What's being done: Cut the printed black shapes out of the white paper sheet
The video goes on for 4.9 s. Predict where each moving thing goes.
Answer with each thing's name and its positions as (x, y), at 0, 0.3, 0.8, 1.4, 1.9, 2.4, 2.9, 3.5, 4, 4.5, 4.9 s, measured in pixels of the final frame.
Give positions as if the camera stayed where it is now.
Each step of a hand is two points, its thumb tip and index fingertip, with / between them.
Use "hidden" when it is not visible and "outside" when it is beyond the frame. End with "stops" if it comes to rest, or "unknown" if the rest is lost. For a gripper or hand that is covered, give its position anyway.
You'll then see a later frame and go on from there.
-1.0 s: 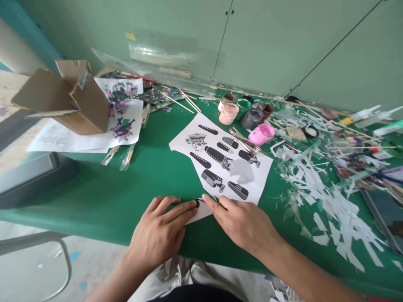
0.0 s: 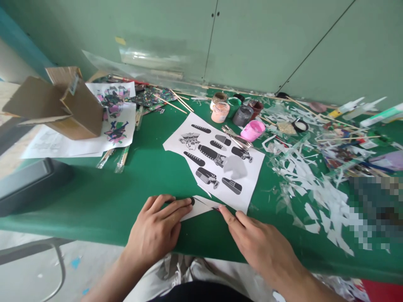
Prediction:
pink craft knife: (219, 210) (230, 215) (223, 204) (203, 204) (202, 204) (205, 201) (213, 208) (211, 210) (210, 208) stops
small paper piece with black printed shape: (194, 206) (193, 208) (193, 218) (198, 221) (197, 218) (198, 218) (198, 218) (198, 221) (197, 227) (196, 224) (196, 222)
left hand: (178, 212)/(193, 207) (178, 216)/(193, 209) (190, 224)/(196, 221) (190, 228)/(199, 221) (190, 227)/(199, 219) (189, 226)/(199, 219) (189, 226)/(200, 218) (189, 227)/(201, 220) (188, 232)/(197, 227) stops
right hand: (236, 222)/(219, 206) (240, 224)/(228, 211) (227, 212)/(221, 198) (211, 208)/(199, 199) (211, 208)/(199, 200) (225, 204)/(200, 199) (232, 219)/(212, 204) (215, 217)/(208, 200) (216, 217)/(210, 200) (215, 215)/(208, 198) (214, 215)/(207, 197)

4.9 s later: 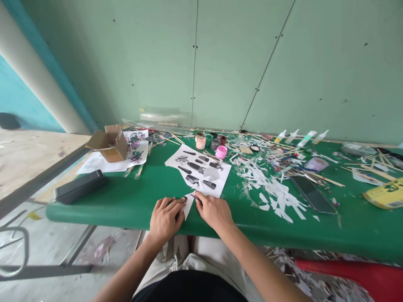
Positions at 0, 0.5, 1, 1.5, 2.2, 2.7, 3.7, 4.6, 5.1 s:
pink craft knife: (196, 196) (197, 196) (196, 198) (197, 198) (194, 196) (195, 195) (205, 166) (200, 169) (200, 171)
small paper piece with black printed shape: (186, 203) (187, 203) (187, 204) (187, 204) (186, 204) (184, 202) (192, 169) (188, 172) (189, 173)
left hand: (181, 207)/(186, 206) (180, 207)/(186, 206) (189, 216)/(189, 205) (187, 213)/(189, 206) (184, 207)/(188, 206) (181, 204)/(184, 194) (195, 172)/(189, 175) (195, 174)/(191, 178) (196, 176)/(191, 180)
right hand: (198, 200)/(195, 193) (198, 200)/(196, 191) (195, 200)/(195, 191) (194, 199)/(195, 191) (193, 197)/(193, 192) (193, 198)/(193, 196) (200, 166)/(203, 173) (195, 169)/(198, 176) (195, 170)/(197, 177)

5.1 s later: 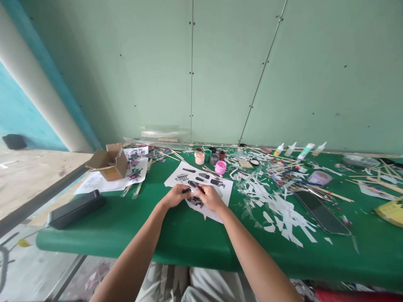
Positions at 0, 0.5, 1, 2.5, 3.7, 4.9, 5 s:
pink craft knife: (200, 189) (203, 187) (202, 189) (259, 177) (185, 209) stops
small paper piece with black printed shape: (189, 191) (191, 189) (191, 192) (190, 185) (180, 217) stops
left hand: (196, 194)/(192, 198) (194, 188)/(191, 193) (195, 190)/(190, 195) (191, 184)/(191, 182) (173, 226)/(181, 220) stops
right hand: (195, 188)/(197, 195) (197, 188)/(199, 193) (197, 188)/(197, 192) (250, 168)/(244, 168) (188, 210)/(185, 209) stops

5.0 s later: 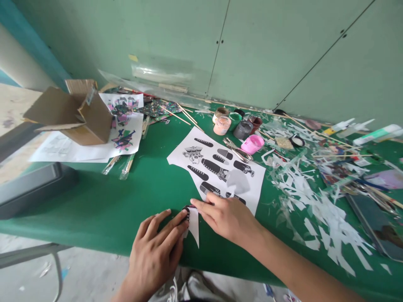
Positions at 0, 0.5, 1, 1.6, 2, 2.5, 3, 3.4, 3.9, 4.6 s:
pink craft knife: (194, 206) (199, 208) (216, 210) (194, 212) (194, 211) (193, 213) (194, 213) (195, 216) (197, 219) (200, 222)
left hand: (177, 232)/(188, 225) (178, 232)/(189, 225) (183, 232)/(195, 221) (186, 233)/(193, 221) (186, 233)/(193, 221) (186, 233)/(193, 223) (186, 233)/(193, 222) (187, 235)/(197, 222) stops
right hand: (201, 209)/(191, 201) (215, 218)/(196, 204) (222, 219)/(211, 206) (201, 217)/(193, 206) (203, 219)/(193, 206) (211, 224)/(194, 206) (210, 227)/(196, 207) (211, 229)/(197, 208) (214, 238)/(200, 212) (216, 238)/(200, 212)

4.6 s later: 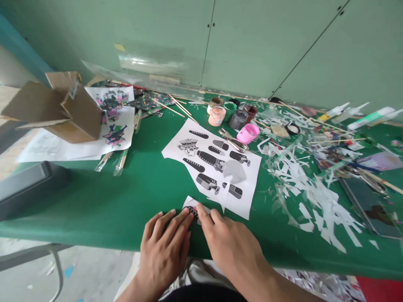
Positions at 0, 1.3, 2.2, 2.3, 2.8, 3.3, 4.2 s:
pink craft knife: (197, 213) (205, 195) (197, 192) (198, 190) (202, 206) (199, 206) (202, 210)
small paper piece with black printed shape: (193, 213) (193, 215) (190, 221) (190, 222) (187, 213) stops
left hand: (186, 228)/(195, 215) (184, 230)/(194, 218) (181, 231)/(191, 223) (180, 231)/(191, 224) (182, 220)/(192, 217) stops
right hand: (214, 227)/(197, 204) (206, 205)/(204, 189) (194, 200)/(191, 189) (196, 197)/(193, 187) (210, 211)/(199, 200) (209, 214)/(196, 201) (217, 223)/(201, 205)

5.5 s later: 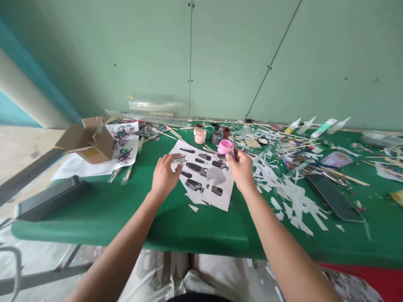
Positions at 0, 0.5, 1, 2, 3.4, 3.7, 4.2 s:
pink craft knife: (234, 151) (234, 156) (225, 159) (189, 176) (227, 172) stops
small paper piece with black printed shape: (177, 161) (168, 161) (169, 162) (157, 159) (181, 175) (177, 170) hidden
left hand: (180, 165)/(181, 158) (172, 167)/(167, 155) (173, 166)/(168, 153) (155, 159)/(157, 161) (184, 176)/(186, 167) (180, 169)/(182, 167) (164, 122)/(162, 122)
right hand: (224, 157)/(223, 154) (230, 159)/(226, 158) (223, 162)/(219, 163) (191, 188)/(193, 177) (200, 175)/(198, 172) (202, 172)/(200, 176) (203, 168)/(201, 172)

